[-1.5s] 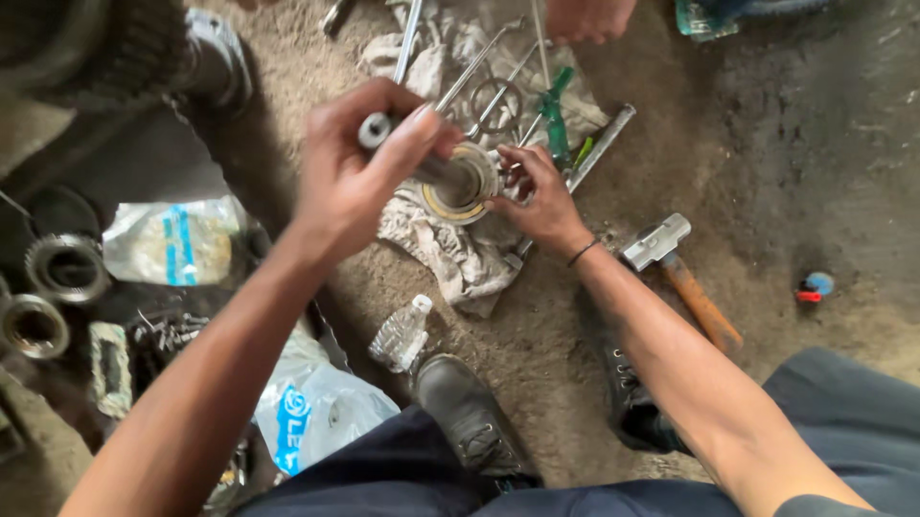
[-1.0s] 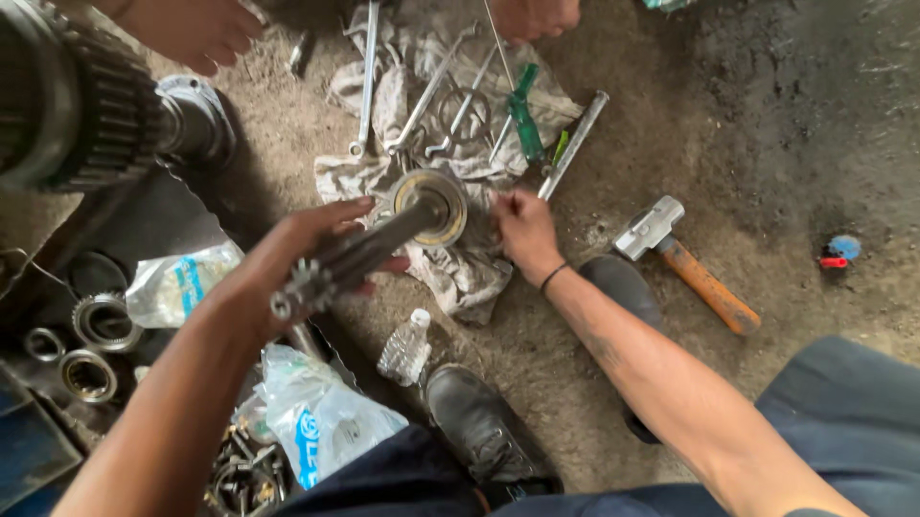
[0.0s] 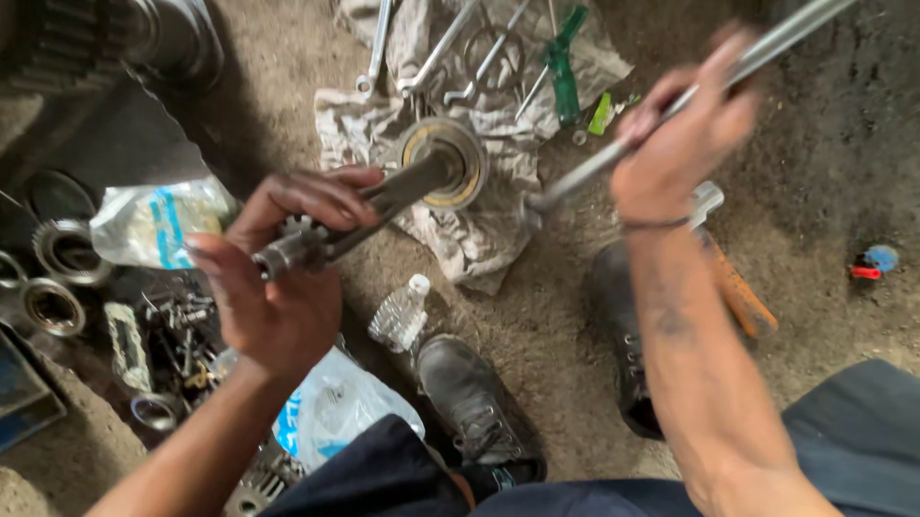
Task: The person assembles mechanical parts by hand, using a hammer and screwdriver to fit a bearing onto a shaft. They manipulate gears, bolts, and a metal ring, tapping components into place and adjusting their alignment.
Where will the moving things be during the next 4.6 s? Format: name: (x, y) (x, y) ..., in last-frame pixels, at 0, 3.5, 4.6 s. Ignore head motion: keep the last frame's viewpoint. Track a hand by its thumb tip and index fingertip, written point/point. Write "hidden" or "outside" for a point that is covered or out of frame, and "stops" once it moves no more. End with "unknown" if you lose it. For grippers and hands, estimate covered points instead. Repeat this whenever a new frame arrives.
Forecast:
steel gear shaft with bearing: (379, 201) (378, 157) (381, 155)
long steel rod with flanged end: (683, 103) (570, 98) (559, 84)
left hand: (286, 197)/(346, 223) (324, 176)/(347, 209) (329, 175)/(352, 209)
right hand: (743, 47)/(710, 61) (705, 32)/(642, 60) (683, 4)/(632, 39)

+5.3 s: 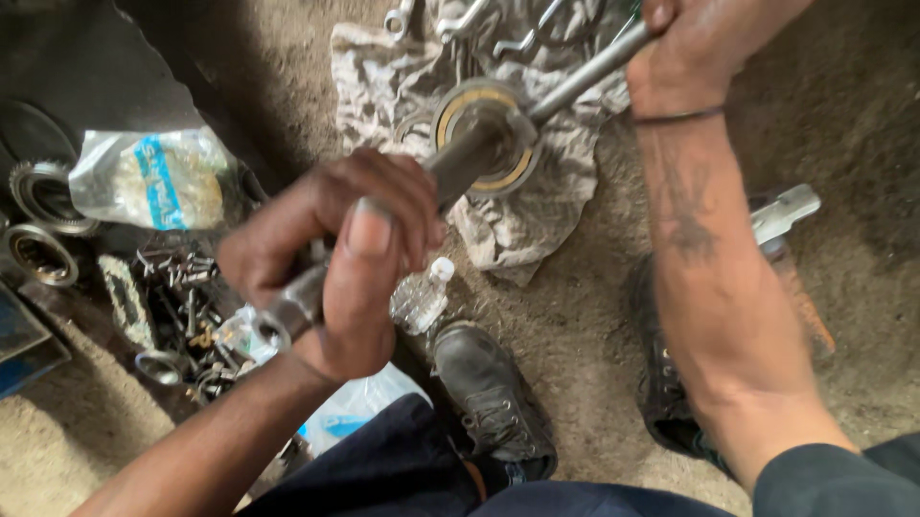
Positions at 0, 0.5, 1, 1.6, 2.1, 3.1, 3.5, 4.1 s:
steel gear shaft with bearing: (443, 178) (439, 176) (434, 185) (404, 255) (486, 272) (515, 235) (513, 225) (511, 223)
long steel rod with flanged end: hidden hidden hidden (854, 126) (865, 171) (611, 136) (551, 159) (558, 148)
left hand: (368, 218)/(393, 255) (367, 221)/(390, 260) (378, 227)/(394, 261) (423, 272)/(420, 229) (519, 305)/(506, 278) (550, 268)/(525, 243) (550, 269)/(528, 246) (546, 270)/(523, 240)

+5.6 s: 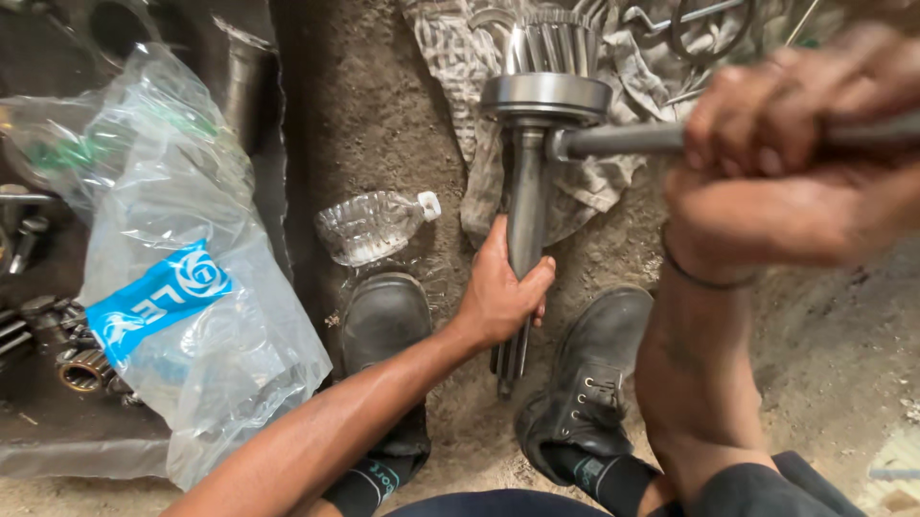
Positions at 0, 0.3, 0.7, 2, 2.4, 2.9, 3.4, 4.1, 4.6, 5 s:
steel gear shaft with bearing: (528, 201) (531, 201) (528, 202) (640, 149) (790, 162) (683, 227) (603, 276) (638, 263) (557, 244) (506, 274)
long steel rod with flanged end: (719, 138) (735, 152) (691, 130) outside outside (741, 133) (766, 102) stops
small metal retaining ring: (492, 29) (492, 29) (492, 29) (492, 29) hidden hidden hidden outside (679, 85) (640, 129)
left hand: (555, 260)/(538, 233) (553, 258)/(537, 231) (553, 259)/(536, 232) (554, 199)/(546, 146) (677, 248)/(655, 161) (914, 150)/(901, 145) (584, 443)/(582, 398) (595, 417)/(618, 332) (583, 341)/(523, 209) (513, 371)/(479, 279)
right hand: outside/(817, 147) outside/(856, 164) outside/(843, 139) outside outside (742, 57)/(753, 76) (520, 18)/(513, 9) outside (702, 94)/(695, 54) (655, 136)/(652, 101)

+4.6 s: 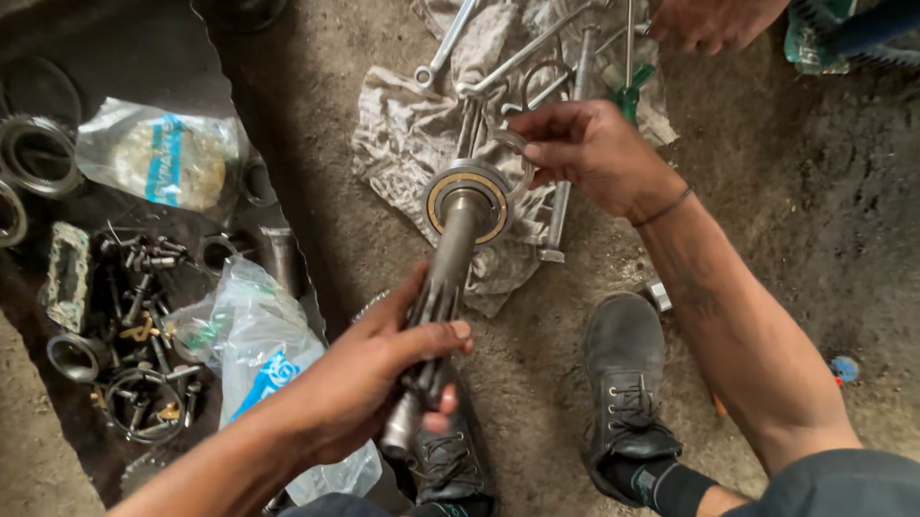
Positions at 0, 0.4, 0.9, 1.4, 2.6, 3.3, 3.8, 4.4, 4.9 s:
steel gear shaft with bearing: (447, 280) (461, 314) (462, 301) (457, 286) (447, 276) stops
small metal retaining ring: (512, 152) (487, 191) (458, 208) (456, 211) hidden hidden hidden hidden hidden
left hand: (459, 331)/(438, 267) (481, 382)/(451, 325) (486, 373)/(439, 322) (491, 371)/(425, 311) (481, 353)/(415, 290) stops
right hand: (530, 150)/(517, 130) (510, 187)/(495, 170) (476, 200)/(470, 196) (488, 191)/(476, 189) (496, 182)/(488, 175) (490, 181)/(482, 178) (477, 185)/(476, 182) (478, 192)/(475, 191) (486, 188)/(482, 185)

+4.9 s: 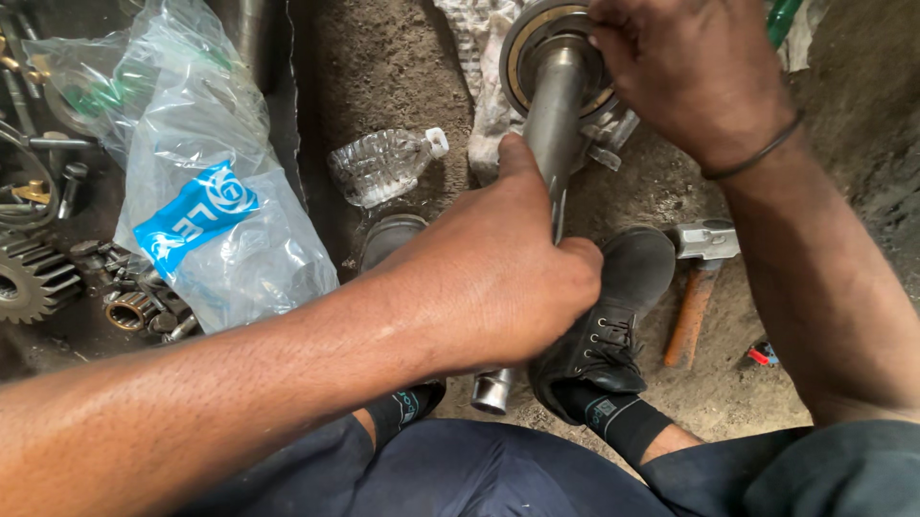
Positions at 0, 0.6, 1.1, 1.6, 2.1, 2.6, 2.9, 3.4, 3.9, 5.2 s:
steel gear shaft with bearing: (551, 136) (552, 136) (564, 126) (554, 138) (527, 190) (536, 178) (542, 175) (528, 191) (518, 190) (508, 180)
long steel rod with flanged end: (621, 134) (621, 134) (621, 134) (621, 134) (621, 134) (621, 134) (621, 134) (621, 134) (712, 39) (763, 41)
left hand: (578, 261)/(484, 147) (577, 267)/(487, 143) (597, 252)/(487, 143) (583, 240)/(501, 142) (526, 298)/(468, 180) (537, 293)/(476, 176) (549, 286)/(479, 173) (520, 302)/(473, 186) (503, 311)/(462, 199) (495, 295)/(454, 204)
right hand: (609, 32)/(610, 24) (610, 34)/(606, 31) (607, 18)/(604, 21) (600, 18)/(605, 17) (596, 68)/(587, 60) (598, 46)/(596, 48) (602, 47)/(601, 45) (677, 9)/outside outside outside/(871, 18)

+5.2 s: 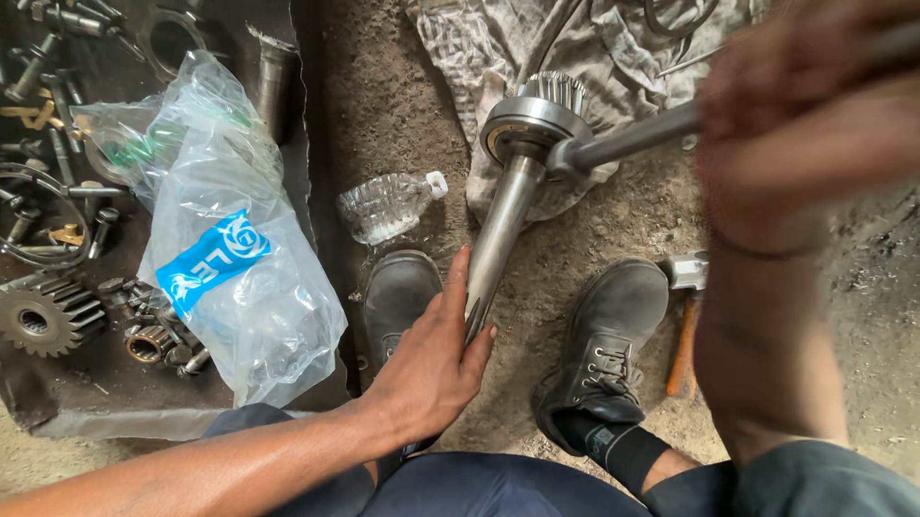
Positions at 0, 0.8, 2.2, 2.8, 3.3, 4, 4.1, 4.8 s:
long steel rod with flanged end: (704, 118) (702, 136) (672, 85) (728, 95) (720, 98) (685, 110) (691, 107) (683, 96)
right hand: outside/(813, 83) outside/(819, 108) (877, 49)/(773, 54) outside/(813, 72) outside/(809, 67) (876, 63)/(758, 59) outside/(787, 57) (906, 53)/(772, 44)

